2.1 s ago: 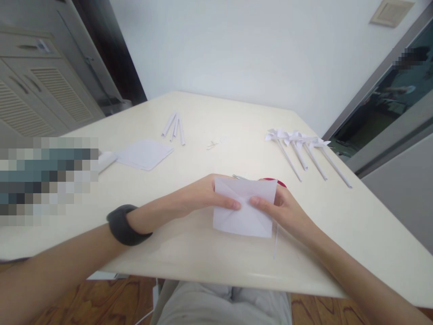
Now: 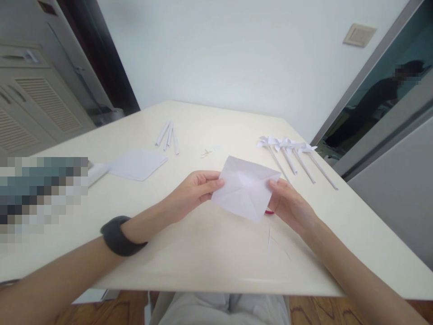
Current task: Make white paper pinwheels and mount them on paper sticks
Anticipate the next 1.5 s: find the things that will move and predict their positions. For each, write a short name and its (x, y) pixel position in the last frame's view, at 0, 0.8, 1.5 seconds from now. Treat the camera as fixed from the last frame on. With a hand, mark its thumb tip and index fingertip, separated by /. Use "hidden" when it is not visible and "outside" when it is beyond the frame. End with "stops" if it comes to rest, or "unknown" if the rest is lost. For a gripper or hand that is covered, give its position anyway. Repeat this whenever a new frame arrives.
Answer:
creased white paper square: (245, 188) (236, 204) (235, 195)
left hand: (226, 182)/(237, 180) (233, 197)/(240, 188) (234, 199)/(240, 189)
right hand: (267, 180)/(254, 176) (258, 189)/(252, 194) (265, 180)/(255, 195)

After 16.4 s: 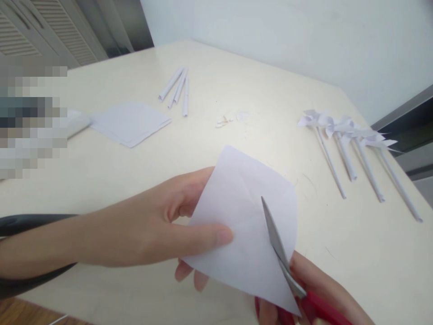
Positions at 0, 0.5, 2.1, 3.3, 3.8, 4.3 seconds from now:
creased white paper square: (244, 223) (245, 229) (246, 243) (246, 245) (242, 201) (247, 274)
red-handled scissors: (294, 283) hidden hidden hidden hidden (325, 258)
left hand: (220, 245)/(239, 226) (223, 256)/(248, 236) (228, 262)/(251, 247) (236, 269)/(255, 253) (213, 199)/(221, 199) (237, 232)/(250, 239)

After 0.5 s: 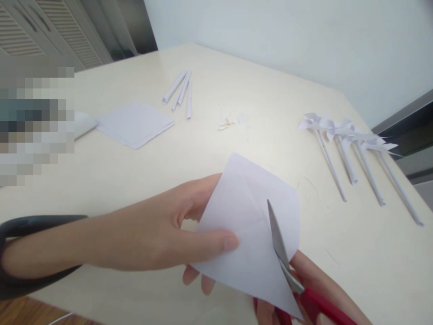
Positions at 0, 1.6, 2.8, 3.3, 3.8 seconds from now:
creased white paper square: (249, 229) (250, 242) (249, 244) (246, 202) (250, 273)
left hand: (227, 255)/(252, 236) (232, 261)/(255, 246) (240, 267)/(258, 253) (219, 199)/(227, 199) (241, 232)/(254, 239)

